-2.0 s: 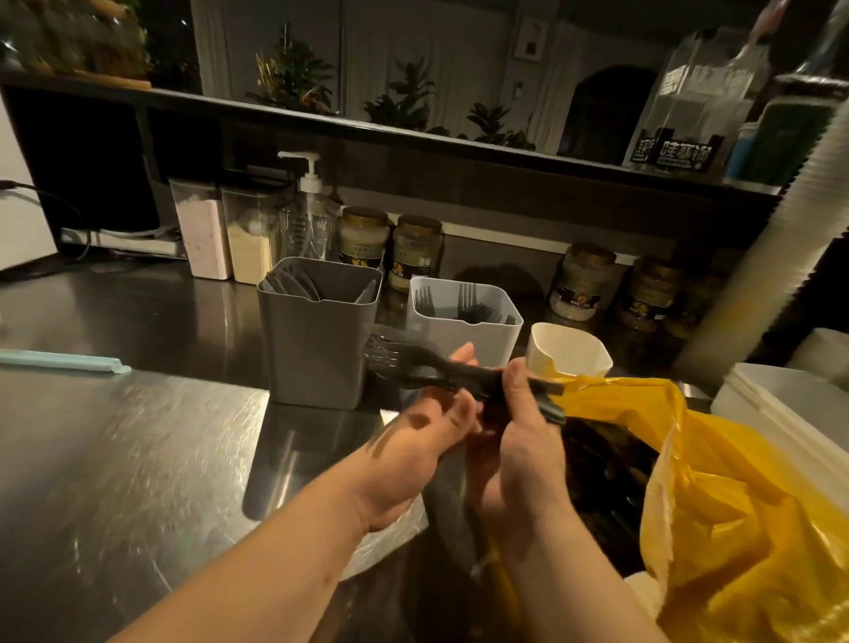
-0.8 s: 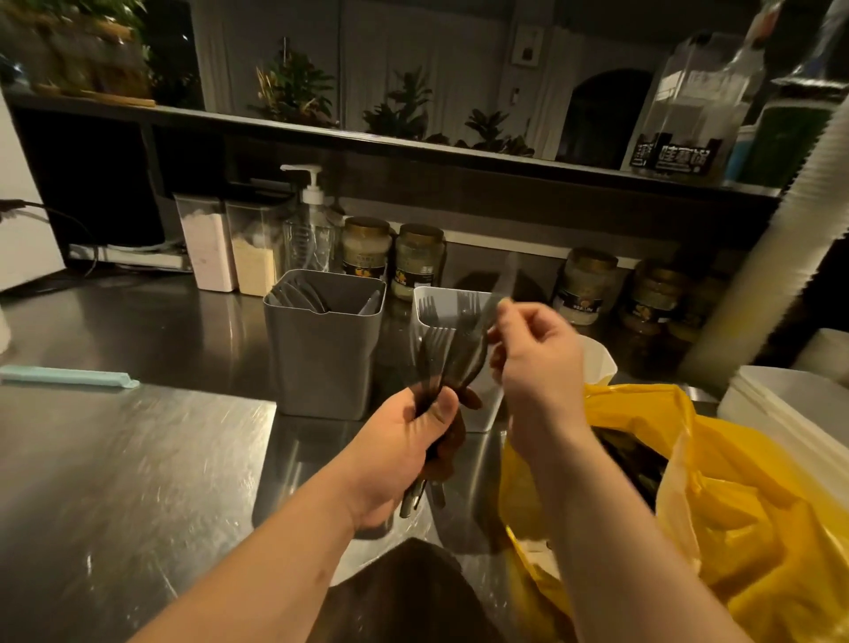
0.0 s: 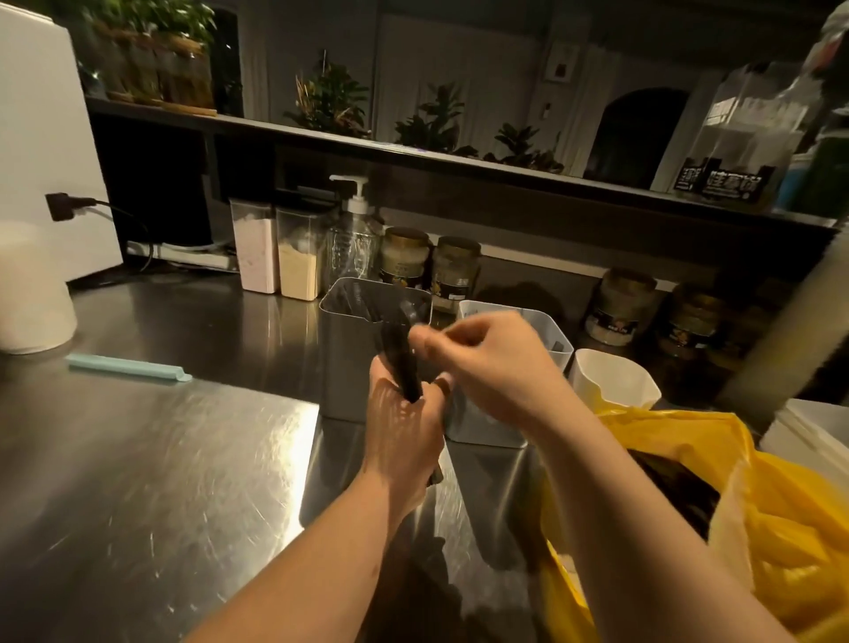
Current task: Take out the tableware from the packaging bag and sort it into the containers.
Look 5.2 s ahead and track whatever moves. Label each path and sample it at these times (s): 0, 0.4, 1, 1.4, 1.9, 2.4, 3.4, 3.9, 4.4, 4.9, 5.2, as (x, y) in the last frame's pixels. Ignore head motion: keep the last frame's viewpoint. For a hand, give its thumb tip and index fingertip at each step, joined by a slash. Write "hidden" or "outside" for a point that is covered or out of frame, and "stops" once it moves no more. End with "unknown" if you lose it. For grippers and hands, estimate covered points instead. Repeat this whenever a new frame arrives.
yellow plastic bag: (723, 524) (723, 524) (723, 524) (723, 524) outside outside outside outside outside outside outside
bunch of black plastic forks: (407, 378) (478, 360) (512, 332) stops
bunch of black plastic knives: hidden hidden hidden hidden hidden hidden hidden hidden hidden (669, 514) (691, 531)
left hand: (453, 372)/(426, 353) (492, 417)/(474, 366) (493, 426)/(487, 402) (552, 497)/(568, 478) (675, 544)/(697, 482) (681, 570)/(702, 497) (699, 536)/(705, 494) (758, 598)/(774, 516) (779, 562)/(756, 515) (707, 550)/(716, 511) (668, 549)/(692, 497)
right hand: (408, 334)/(421, 357) (453, 363)/(454, 376) (518, 306)/(551, 330) (679, 391)/(701, 395) (724, 443)/(728, 409) (832, 531)/(832, 458) (824, 532)/(803, 480) outside outside (842, 526)/(799, 495) (798, 525)/(781, 489)

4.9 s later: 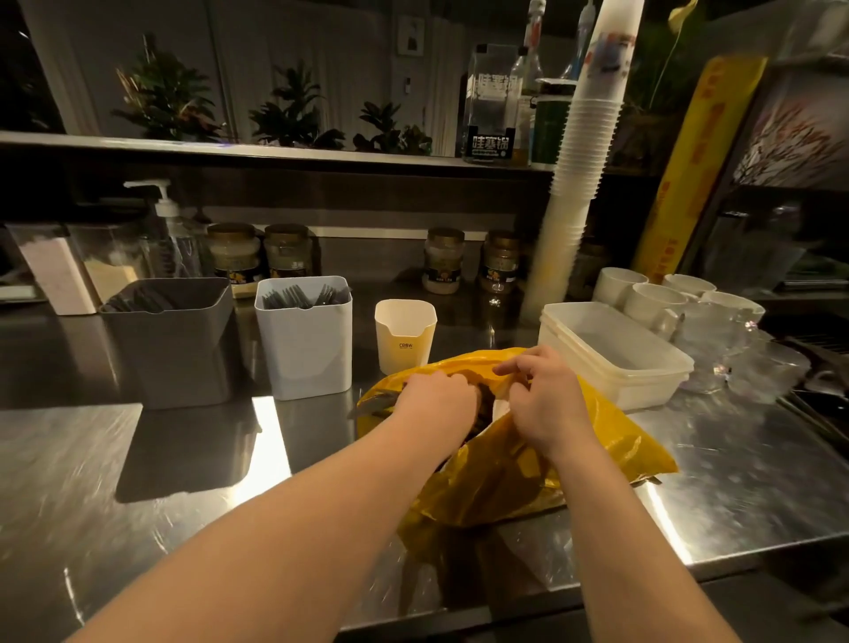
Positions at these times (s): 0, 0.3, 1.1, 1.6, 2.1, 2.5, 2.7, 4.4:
yellow plastic bag: (511, 444) (514, 447) (480, 441) stops
bunch of black plastic knives: (431, 404) (447, 412) (400, 416) (380, 399) (361, 354) (366, 274) (379, 254) (441, 341)
left hand: (453, 420)/(464, 393) (432, 428)/(447, 388) (384, 437)/(397, 400) (360, 408)/(376, 392) (333, 354)/(363, 302) (354, 484)/(356, 446) (363, 465)/(357, 462) (432, 385)/(415, 336)
right hand: (516, 376)/(496, 365) (488, 383)/(484, 363) (409, 450)/(408, 384) (390, 436)/(377, 389) (373, 380)/(365, 369) (363, 310)/(366, 306) (356, 276)/(361, 278) (439, 296)/(424, 321)

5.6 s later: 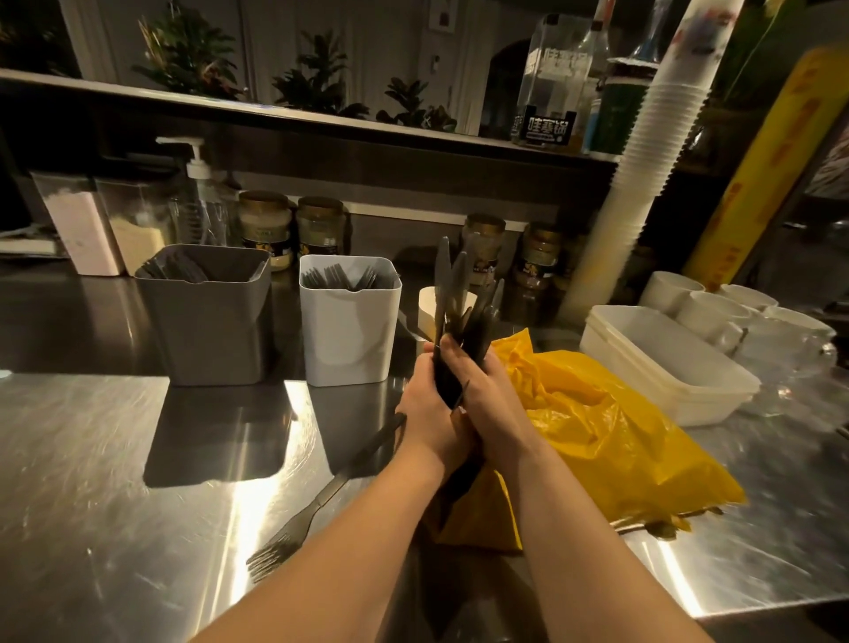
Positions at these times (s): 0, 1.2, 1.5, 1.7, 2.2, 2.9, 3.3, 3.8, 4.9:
bunch of black plastic knives: (455, 358) (244, 315) (224, 313) (223, 319) (195, 314) (177, 317) (178, 318) (168, 309) (162, 313)
black plastic fork: (322, 499) (308, 457) (391, 221) (377, 248) hidden hidden hidden hidden hidden
black plastic knife: (418, 335) (418, 335) (418, 335) (418, 335) (423, 347) (223, 192) hidden hidden hidden
black plastic knife: hidden hidden hidden hidden hidden hidden (212, 300) (226, 253) hidden
left hand: (475, 390)/(455, 356) (272, 348)/(264, 337) (255, 339)/(251, 332) (254, 342)/(247, 335) (229, 335)/(225, 335) (220, 328)/(228, 340) (220, 322)/(229, 328) (215, 313)/(227, 320) (210, 309)/(214, 336)
right hand: (437, 341)/(438, 330) (339, 459)/(324, 451) (389, 213)/(391, 213) (369, 240)/(387, 242) (437, 358)/(443, 340) (238, 188)/(250, 199) (205, 249)/(206, 285) (216, 246)/(208, 261) (226, 240)/(265, 217)

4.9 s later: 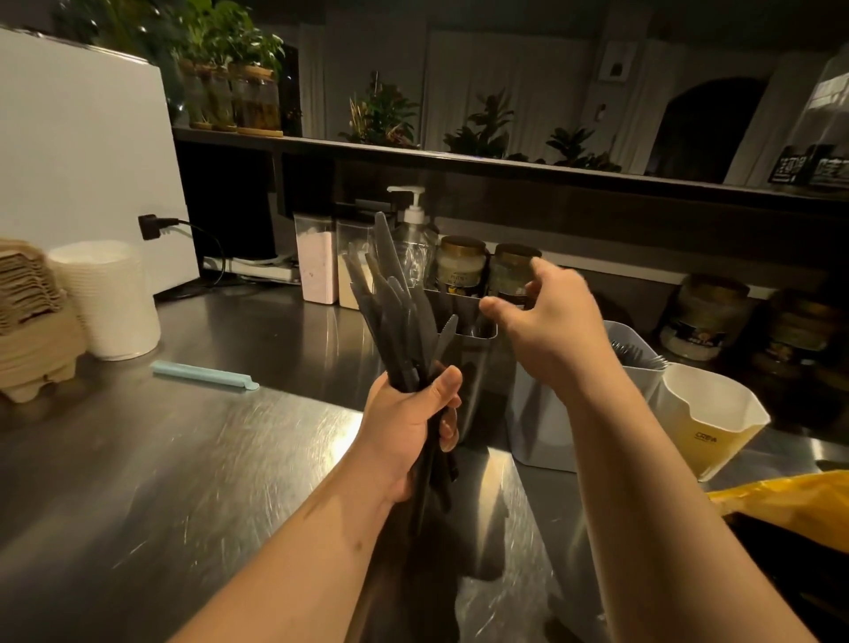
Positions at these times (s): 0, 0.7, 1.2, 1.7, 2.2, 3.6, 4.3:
bunch of black plastic knives: (415, 365) (419, 364) (414, 364) (413, 361) (415, 360) (404, 351) (422, 359)
pair of black plastic knives: hidden (462, 334) (463, 348) (611, 242) hidden hidden hidden
left hand: (466, 369)/(455, 396) (470, 375)/(465, 398) (451, 359)/(461, 368) (455, 361)/(452, 384) (475, 382)/(450, 402) (444, 357)/(442, 383) (467, 367)/(474, 394)
right hand: (482, 293)/(516, 270) (453, 336)/(445, 346) (444, 339)/(446, 350) (599, 234)/(607, 229) (488, 279)/(509, 267) (579, 209)/(583, 207) (418, 342)/(430, 363)

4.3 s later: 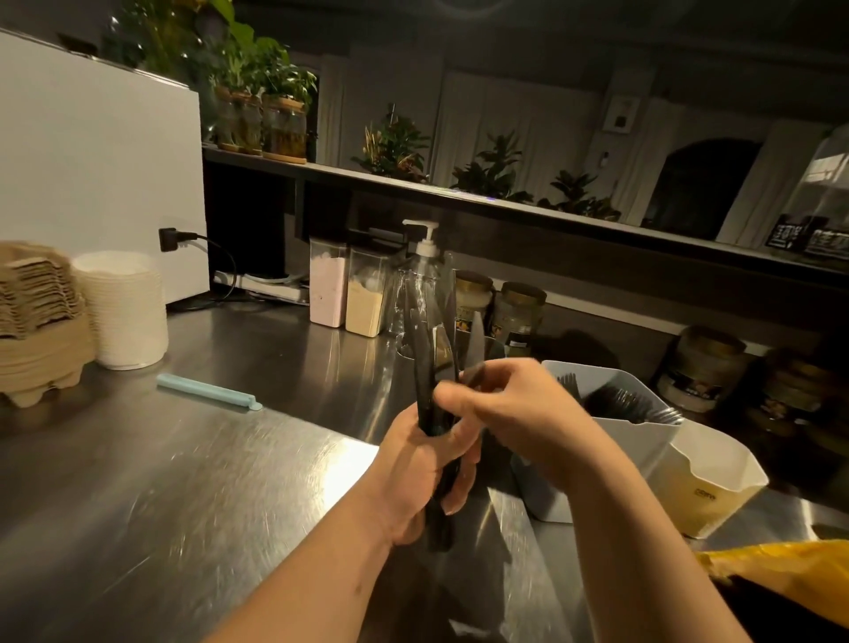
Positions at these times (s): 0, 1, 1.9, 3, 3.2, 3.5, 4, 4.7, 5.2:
bunch of black plastic knives: (435, 398) (455, 401) (465, 404) (472, 399) (471, 394) (529, 357) (487, 372) (479, 387) (460, 384)
left hand: (479, 410)/(484, 437) (475, 404)/(489, 447) (477, 410)/(497, 424) (507, 474)/(500, 449) (502, 474)/(498, 446) (535, 488)/(523, 450) (412, 392)/(470, 389) (465, 390)/(475, 380) (447, 388)/(447, 380)
right hand: (433, 381)/(442, 402) (461, 378)/(458, 391) (475, 376)/(466, 381) (437, 401)/(440, 398) (425, 412)/(433, 413) (501, 338)/(489, 368) (427, 392)/(425, 415) (439, 430)/(420, 410) (427, 415)/(413, 411)

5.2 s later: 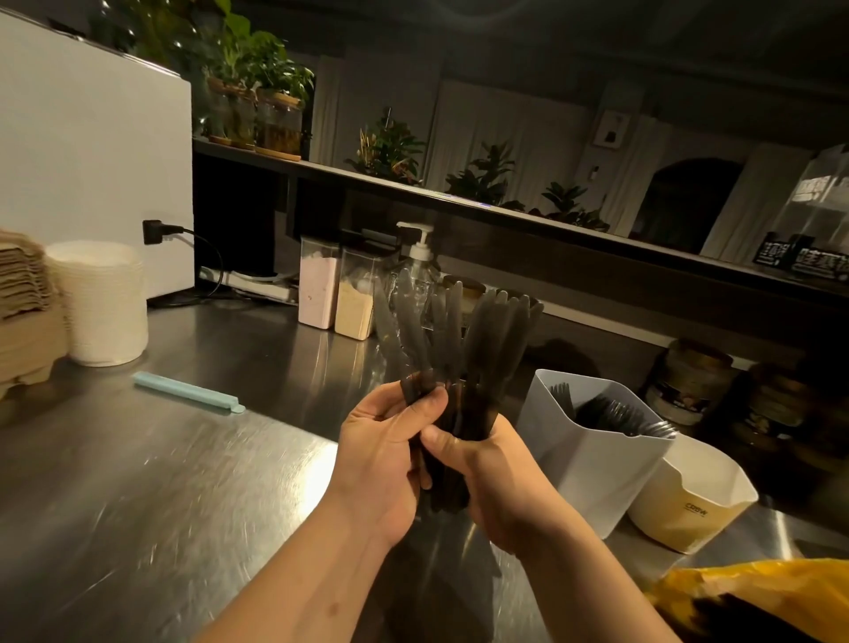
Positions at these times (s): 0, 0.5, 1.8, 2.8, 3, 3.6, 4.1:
yellow plastic bag: (756, 599) (756, 599) (756, 599) (756, 599) (756, 599) outside outside
bunch of black plastic knives: (454, 391) (447, 396) (530, 309) (461, 356) stops
left hand: (440, 395)/(441, 387) (445, 404)/(431, 403) (392, 380)/(405, 404) (400, 388)/(411, 413) (473, 424)/(476, 450) outside/(806, 637) outside
right hand: (419, 423)/(405, 418) (412, 433)/(402, 420) (486, 308)/(479, 320) (480, 309)/(515, 275) (597, 360)/(590, 348) outside outside

